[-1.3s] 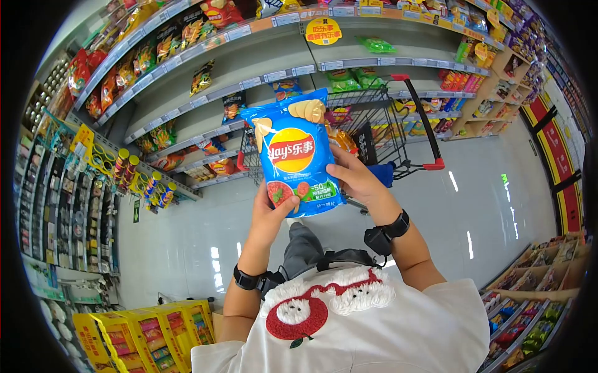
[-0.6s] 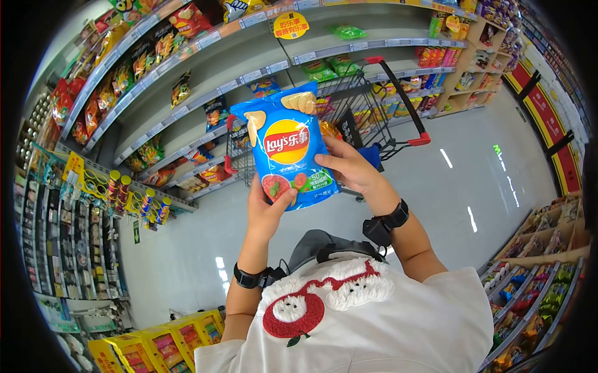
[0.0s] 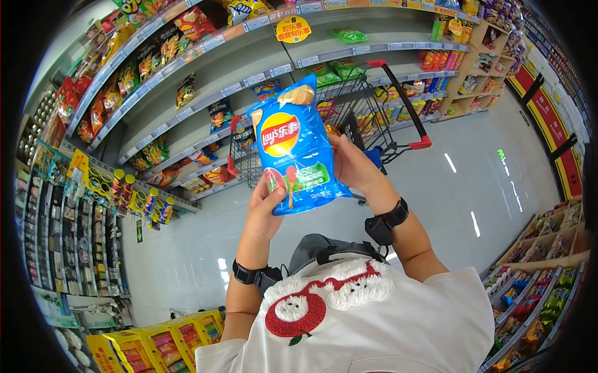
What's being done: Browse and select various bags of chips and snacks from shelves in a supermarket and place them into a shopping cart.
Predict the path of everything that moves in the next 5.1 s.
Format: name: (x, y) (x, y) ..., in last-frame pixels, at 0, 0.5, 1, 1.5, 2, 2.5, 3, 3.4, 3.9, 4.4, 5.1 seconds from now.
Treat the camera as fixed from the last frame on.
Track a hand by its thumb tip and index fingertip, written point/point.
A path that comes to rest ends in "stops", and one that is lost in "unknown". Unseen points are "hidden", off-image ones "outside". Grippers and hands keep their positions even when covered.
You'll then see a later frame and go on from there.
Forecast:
blue Lay's chip bag: (293, 147) (297, 153) (304, 112) (306, 120) (310, 138) (307, 134) (262, 102) (240, 81) (243, 77) (246, 82) (251, 80)
left hand: (282, 189)/(282, 166) (295, 186)/(321, 179) (298, 153)/(288, 131) (300, 163)/(289, 139) (307, 180)/(301, 152) (300, 171)/(301, 149) (253, 128)/(258, 119) (228, 104)/(234, 98) (235, 87)/(242, 81) (239, 90)/(246, 86) (242, 87)/(249, 83)
right hand: (339, 135)/(311, 137) (332, 137)/(297, 138) (337, 141)/(331, 112) (336, 147)/(332, 118) (335, 165)/(335, 124) (317, 145)/(322, 121) (266, 105)/(275, 93) (239, 84)/(253, 73) (241, 80)/(255, 70) (242, 84)/(256, 73) (253, 77)/(264, 74)

